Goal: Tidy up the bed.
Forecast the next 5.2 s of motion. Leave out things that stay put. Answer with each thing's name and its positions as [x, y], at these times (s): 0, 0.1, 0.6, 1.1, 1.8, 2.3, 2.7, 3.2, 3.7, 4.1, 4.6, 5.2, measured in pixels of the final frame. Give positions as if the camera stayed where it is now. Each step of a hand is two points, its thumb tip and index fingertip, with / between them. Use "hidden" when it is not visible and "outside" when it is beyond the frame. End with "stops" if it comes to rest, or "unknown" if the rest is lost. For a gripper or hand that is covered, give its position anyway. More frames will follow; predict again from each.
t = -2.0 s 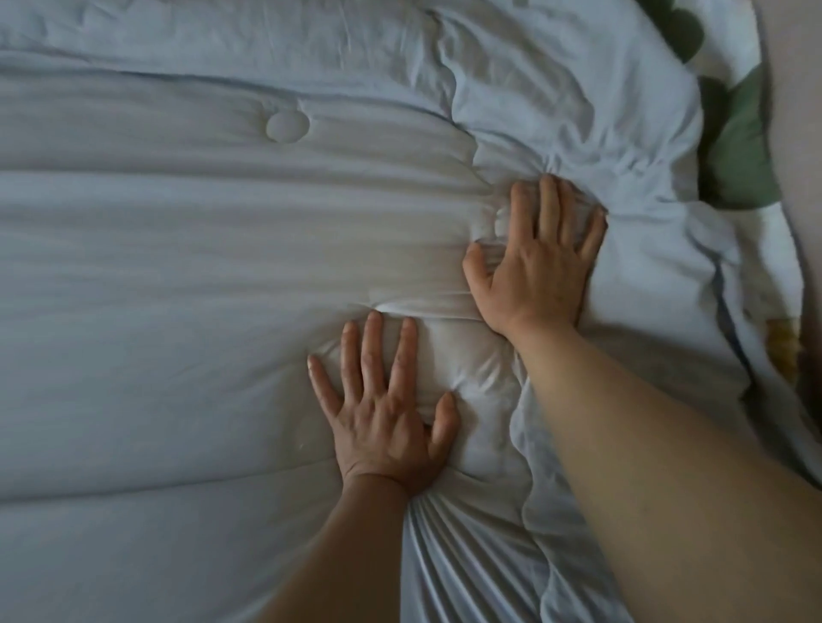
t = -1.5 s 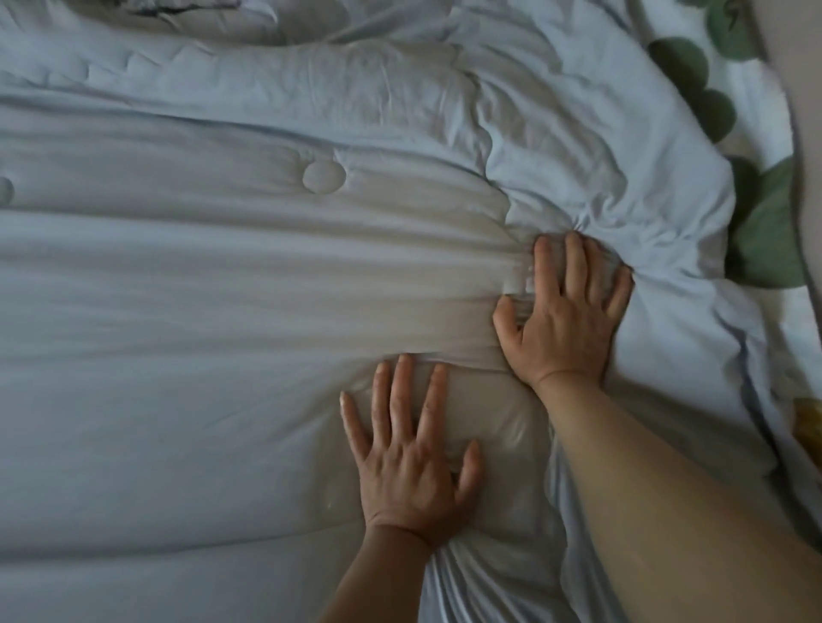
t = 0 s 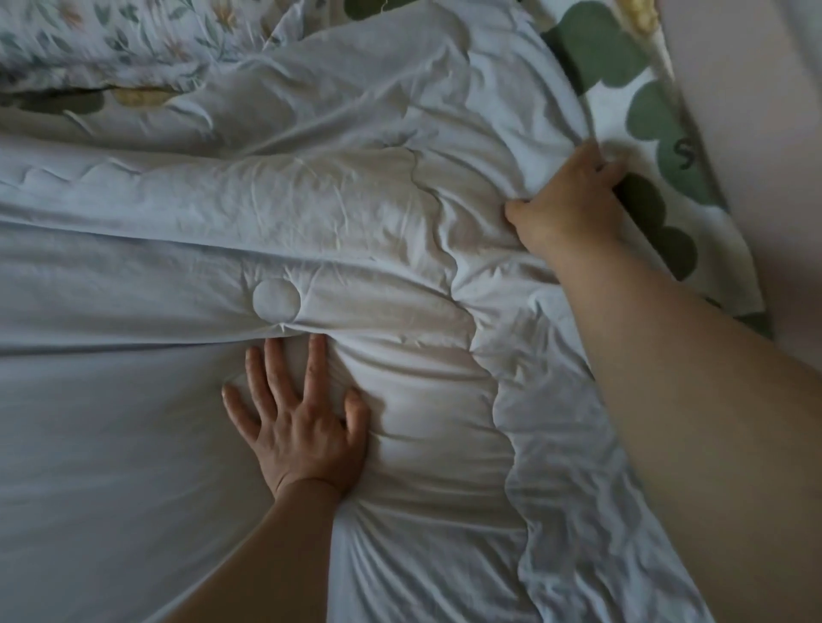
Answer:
light grey quilt: [347, 321] [354, 315] [349, 314] [336, 315] [337, 290] [226, 254] [228, 244] [274, 247] [290, 241] [272, 226] [294, 233] [365, 297]
left hand: [351, 396]/[312, 335] [351, 395]/[311, 336] [351, 396]/[314, 336] [354, 394]/[319, 336] [309, 309]/[269, 254] [311, 314]/[271, 259] [313, 318]/[271, 260] [309, 313]/[271, 261] [308, 311]/[270, 259] [309, 311]/[272, 261] [307, 307]/[271, 257] [307, 305]/[268, 254]
right hand: [517, 194]/[602, 136] [520, 188]/[587, 148] [586, 148]/[635, 112] [397, 278]/[425, 226] [384, 234]/[390, 196] [333, 116]/[308, 66] [395, 11]/outside [465, 50]/[493, 10] outside [377, 65]/outside [364, 146]/[396, 107] [455, 296]/[481, 240]

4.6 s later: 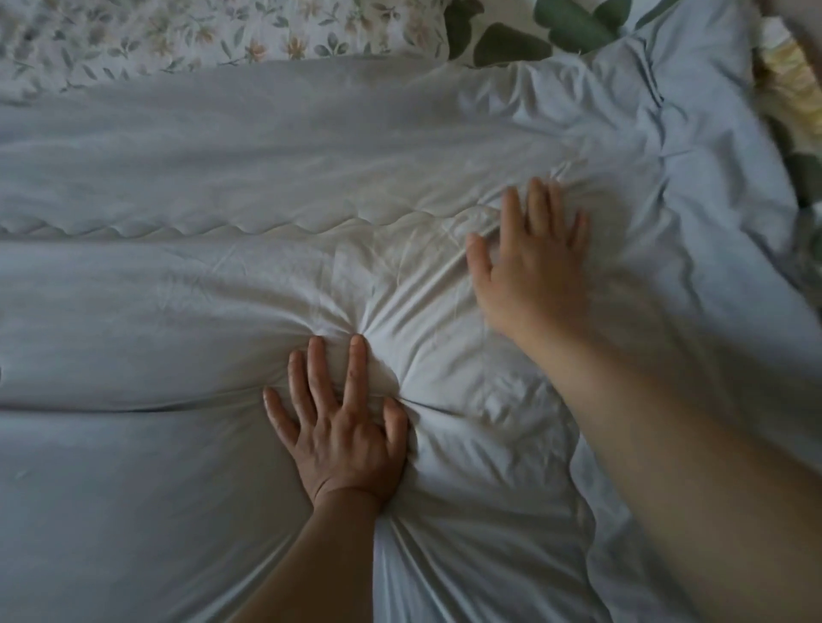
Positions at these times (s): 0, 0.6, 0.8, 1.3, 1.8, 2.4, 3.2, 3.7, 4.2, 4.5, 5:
light grey quilt: [385, 321] [453, 400] [466, 443] [343, 498] [494, 497] [513, 599] outside outside outside outside outside
left hand: [389, 402]/[356, 341] [389, 401]/[355, 340] [388, 403]/[355, 341] [493, 569]/[452, 481] [488, 556]/[449, 467] [492, 560]/[456, 470] [492, 559]/[464, 469] outside outside outside outside
right hand: [474, 239]/[510, 196] [557, 414]/[594, 353] [556, 413]/[589, 350] [559, 415]/[590, 352] [753, 428]/[768, 392] outside/[710, 570] outside/[726, 577] outside outside outside outside

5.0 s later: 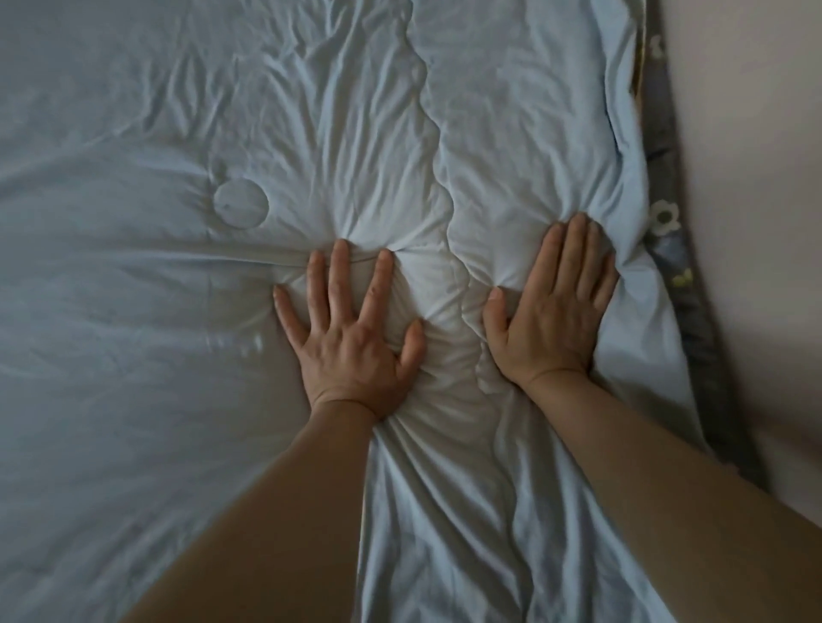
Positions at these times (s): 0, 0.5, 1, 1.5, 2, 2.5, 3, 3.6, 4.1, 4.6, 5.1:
light grey quilt: [283, 257] [264, 321] [444, 469] [314, 441] [386, 585] outside outside outside outside outside outside
left hand: [416, 322]/[381, 250] [416, 321]/[383, 252] [430, 372]/[395, 316] [471, 432]/[430, 373] outside outside outside outside outside outside outside
right hand: [501, 285]/[569, 223] [499, 282]/[564, 220] [658, 452]/[696, 398] [644, 426]/[678, 376] outside/[702, 599] outside/[707, 593] outside outside outside outside outside

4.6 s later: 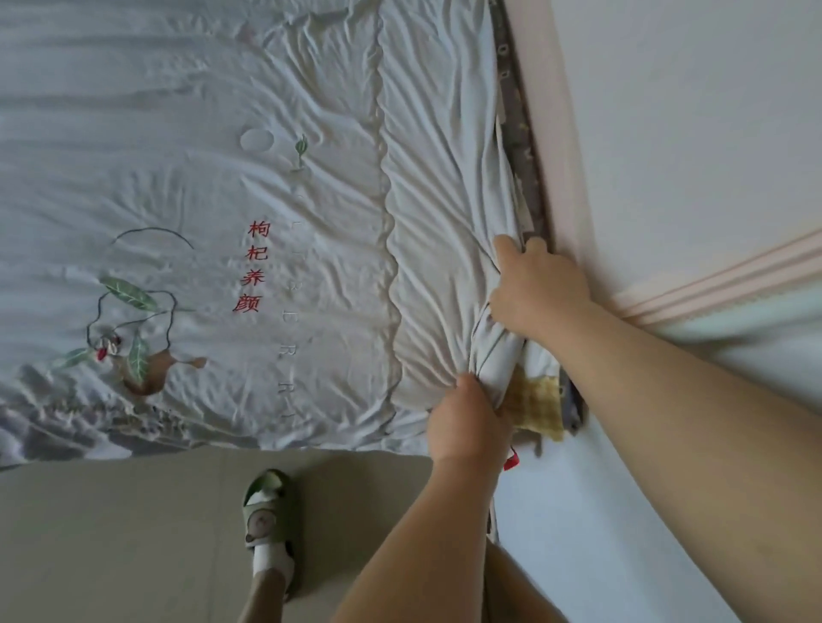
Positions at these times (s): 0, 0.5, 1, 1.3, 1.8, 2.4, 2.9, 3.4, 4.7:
light grey quilt: [244, 225] [249, 235] [141, 214] [1, 217] outside outside outside outside outside
left hand: [495, 402]/[477, 393] [535, 400]/[522, 419] [243, 372]/[235, 335] [5, 407]/[1, 365] outside outside outside outside outside
right hand: [501, 282]/[502, 250] [546, 303]/[537, 270] [337, 345]/[331, 298] [106, 378]/[117, 322] [17, 407]/[33, 410] outside outside outside outside

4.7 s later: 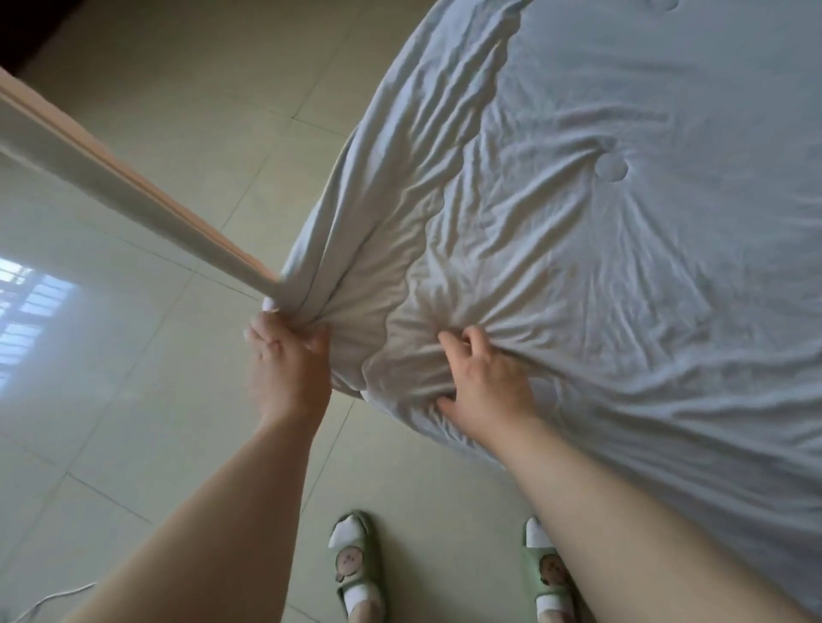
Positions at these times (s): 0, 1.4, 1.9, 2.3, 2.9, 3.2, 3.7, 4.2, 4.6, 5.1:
light grey quilt: [591, 244] outside stops

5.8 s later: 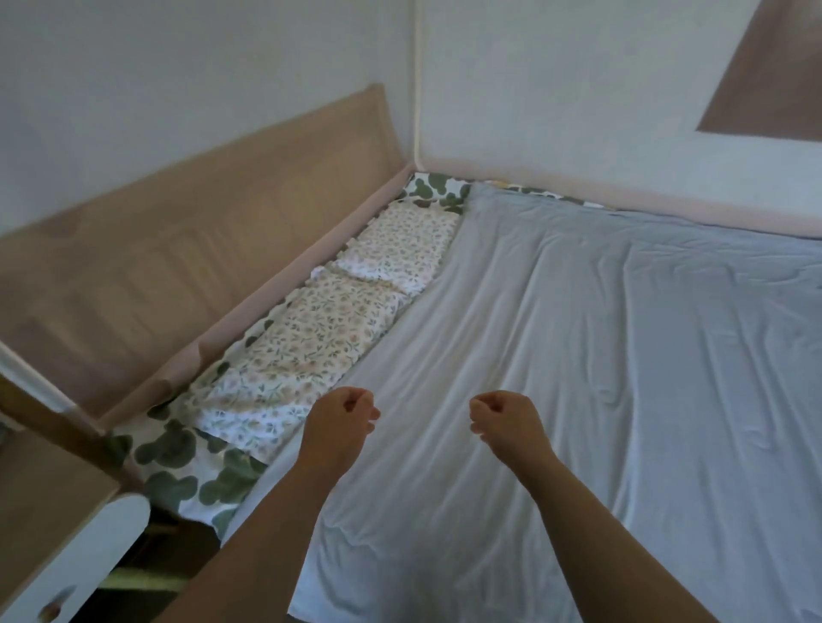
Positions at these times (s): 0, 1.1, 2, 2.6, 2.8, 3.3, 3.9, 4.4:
light grey quilt: [616, 385] [474, 351] [428, 339] [440, 360] [432, 378] [430, 449] [445, 476] [487, 504]
left hand: [366, 392]/[376, 400] [367, 368]/[361, 366] [359, 363]/[357, 365] [346, 391]/[337, 405] [322, 415]/[314, 441] [282, 520]/[255, 521] [310, 592]/[321, 571] outside/[384, 602]
right hand: [477, 407]/[468, 421] [403, 364]/[404, 361] [369, 331]/[372, 325] [366, 375]/[371, 368] [367, 407]/[374, 402] [345, 523]/[366, 526] outside/[425, 611] outside

